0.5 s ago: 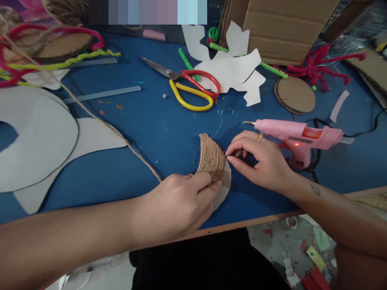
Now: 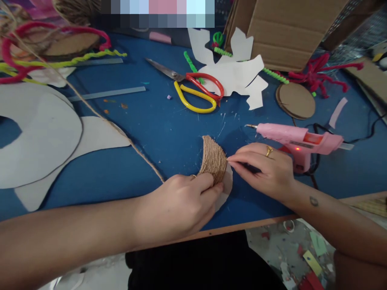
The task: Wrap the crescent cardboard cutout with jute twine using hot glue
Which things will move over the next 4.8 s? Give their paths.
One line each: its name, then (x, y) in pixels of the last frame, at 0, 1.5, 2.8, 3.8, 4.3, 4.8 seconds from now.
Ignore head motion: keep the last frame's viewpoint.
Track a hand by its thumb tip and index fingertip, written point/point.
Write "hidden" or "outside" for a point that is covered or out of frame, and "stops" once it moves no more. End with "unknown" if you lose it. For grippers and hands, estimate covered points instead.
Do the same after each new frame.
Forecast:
pink hot glue gun: (300, 140) (300, 140) (300, 140) (306, 141) (316, 229) (291, 219)
twine-covered cardboard crescent: (216, 167) (221, 176) (212, 189) (213, 196) (214, 200) (212, 200)
jute twine strand: (132, 143) (131, 151) (121, 144) (122, 144) (126, 147) (127, 146)
left hand: (217, 198)/(216, 195) (213, 204)/(221, 198) (213, 181)/(217, 182) (217, 177)/(212, 180) (219, 172)/(214, 178) (218, 172)/(214, 177)
right hand: (232, 160)/(230, 162) (245, 163)/(241, 166) (236, 200)/(221, 184) (291, 157)/(282, 150) (292, 226)/(301, 231) (275, 219)/(292, 228)

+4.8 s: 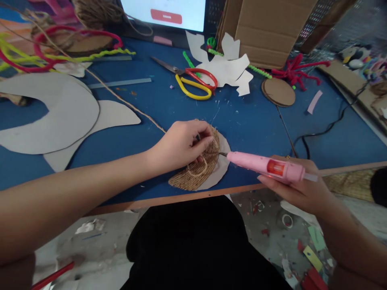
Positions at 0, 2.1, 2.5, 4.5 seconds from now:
pink hot glue gun: (268, 167) (261, 171) (259, 178) hidden
right hand: (260, 175)/(273, 180) (263, 179)/(269, 178) (263, 188)/(283, 193) unknown

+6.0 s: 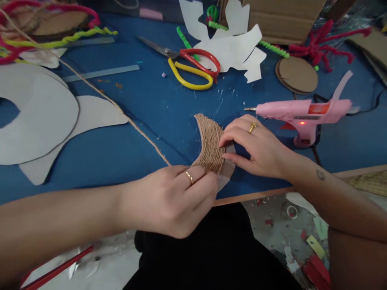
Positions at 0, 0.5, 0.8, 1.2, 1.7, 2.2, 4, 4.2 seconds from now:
left hand: (206, 190)/(209, 190) (204, 200)/(209, 191) (204, 204)/(210, 195) (202, 202)/(212, 193) (206, 194)/(207, 192) (200, 195)/(205, 196) (208, 201)/(209, 193) unknown
right hand: (222, 155)/(222, 149) (220, 164)/(220, 150) (219, 163)/(220, 150) (217, 170)/(220, 150) (215, 173)/(220, 149) (214, 174)/(219, 149) (228, 144)/(220, 145) (236, 138)/(225, 141)

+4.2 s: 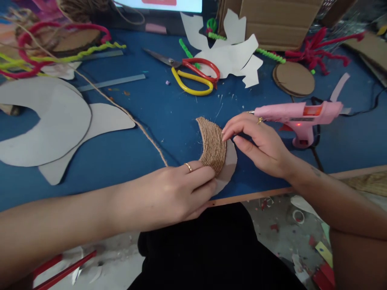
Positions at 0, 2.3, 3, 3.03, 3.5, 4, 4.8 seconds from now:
pink hot glue gun: (301, 115) (301, 115) (301, 115) (301, 115) (301, 115) (296, 115) (280, 152)
twine-covered cardboard crescent: (215, 151) (201, 141) (203, 135) (203, 135) (206, 138) (207, 140) (208, 141)
right hand: (235, 139)/(225, 142) (232, 154)/(212, 149) (235, 156)/(212, 151) (234, 156)/(212, 151) (288, 152)/(284, 147) (288, 135)/(287, 126) (278, 168)/(283, 167)

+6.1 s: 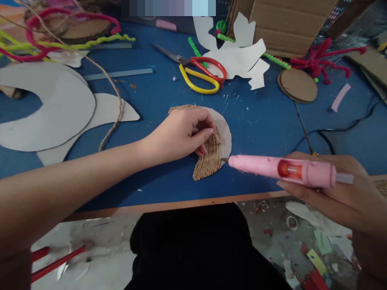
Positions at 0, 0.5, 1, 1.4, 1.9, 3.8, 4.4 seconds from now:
pink hot glue gun: (281, 169) (281, 171) (281, 158) (277, 146) (280, 153) (343, 104) (294, 108)
left hand: (211, 133)/(214, 135) (210, 134)/(214, 135) (210, 134)/(214, 136) (210, 134)/(213, 136) (209, 134)/(214, 136) (211, 134)/(214, 137) (222, 166)/(225, 163)
right hand: (281, 180)/(282, 179) (283, 182)/(290, 186) (282, 173)/(284, 172) (278, 163)/(279, 160) (281, 168)/(286, 170) (318, 134)/(325, 137) unknown

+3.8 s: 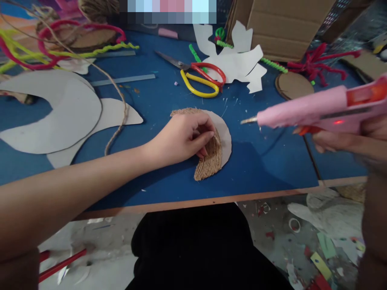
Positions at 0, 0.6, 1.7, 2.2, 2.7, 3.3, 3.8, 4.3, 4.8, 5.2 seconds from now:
pink hot glue gun: (336, 106) (291, 111) stops
jute twine strand: (125, 119) (130, 121) (138, 124) (140, 125) (142, 125) (142, 125) (139, 127) stops
left hand: (211, 136)/(215, 139) (222, 166)/(226, 163) (212, 184)/(228, 176) (219, 186)/(229, 186) (222, 189)/(229, 185) (214, 188)/(221, 185) (213, 189)/(219, 187) stops

